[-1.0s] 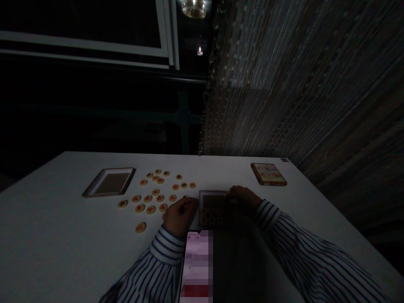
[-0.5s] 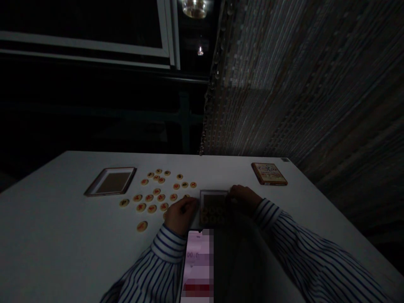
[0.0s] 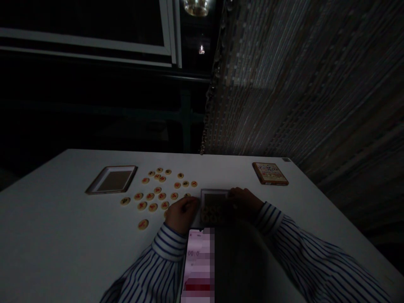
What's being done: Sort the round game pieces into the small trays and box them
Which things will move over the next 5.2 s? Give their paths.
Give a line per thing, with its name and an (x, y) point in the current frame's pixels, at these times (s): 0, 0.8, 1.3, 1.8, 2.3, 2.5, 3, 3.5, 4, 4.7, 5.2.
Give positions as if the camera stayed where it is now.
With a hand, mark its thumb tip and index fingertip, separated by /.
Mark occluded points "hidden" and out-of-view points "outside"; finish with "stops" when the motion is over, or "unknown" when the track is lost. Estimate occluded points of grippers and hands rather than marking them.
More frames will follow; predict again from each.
left hand: (197, 202)/(197, 201) (196, 202)/(197, 200) (195, 203)/(196, 200) (177, 212)/(181, 210) (155, 217)/(159, 211) (148, 216)/(153, 210) (147, 209)/(150, 206) (169, 192)/(172, 189) (181, 193)/(183, 191) (209, 200)/(209, 199) (205, 198)/(205, 196)

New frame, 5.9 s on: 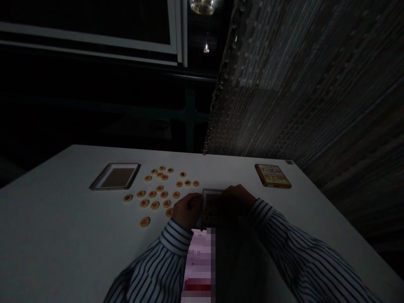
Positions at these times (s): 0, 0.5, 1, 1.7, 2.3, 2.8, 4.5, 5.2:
round wooden game piece with dark character: (128, 198) (128, 198) (128, 198) (127, 198) (129, 193) (171, 196) hidden hidden
left hand: (200, 199)/(201, 197) (200, 200)/(201, 197) (191, 199)/(192, 195) (126, 202)/(124, 197) (131, 196)/(130, 190) (172, 203)/(171, 193) (203, 201)/(204, 200) (198, 204)/(200, 202)
right hand: (224, 204)/(224, 202) (224, 205)/(225, 204) (226, 194)/(223, 191) (147, 192)/(147, 193) (140, 190)/(137, 189) (172, 196)/(172, 195) unknown

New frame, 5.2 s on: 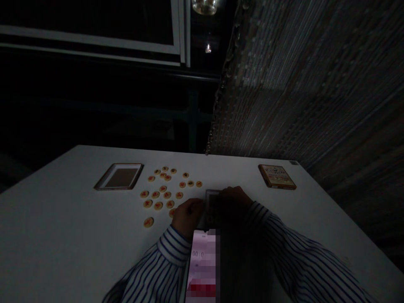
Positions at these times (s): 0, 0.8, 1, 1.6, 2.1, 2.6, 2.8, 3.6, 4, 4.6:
round wooden game piece with dark character: (191, 183) (191, 183) (191, 183) (191, 183) (191, 183) (190, 183) (190, 183) (198, 187) (206, 197) hidden
left hand: (201, 205)/(203, 202) (201, 206)/(203, 203) (201, 206)/(203, 204) (201, 207)/(204, 204) (190, 201)/(190, 198) (181, 184)/(181, 181) (180, 184)/(181, 180) (197, 192)/(200, 188) (204, 193)/(206, 191) (200, 197)/(200, 194)
right hand: (219, 206)/(222, 204) (220, 207)/(219, 205) (218, 208)/(219, 206) (218, 210)/(219, 208) (223, 189)/(218, 188) (192, 186)/(191, 180) (191, 186)/(190, 182) (199, 191)/(202, 189) (207, 200)/(202, 192) (214, 199)/(215, 198)

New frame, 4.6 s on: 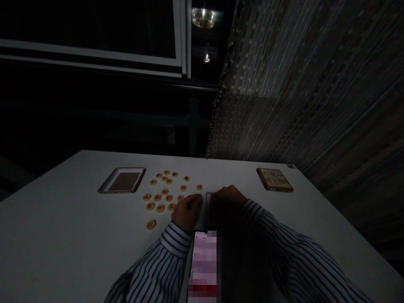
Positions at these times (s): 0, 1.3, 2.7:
left hand: (201, 199)/(201, 197) (198, 199)/(200, 198) (185, 176)/(186, 172)
right hand: (214, 201)/(216, 201) (215, 201)/(216, 200) (190, 178)/(190, 177)

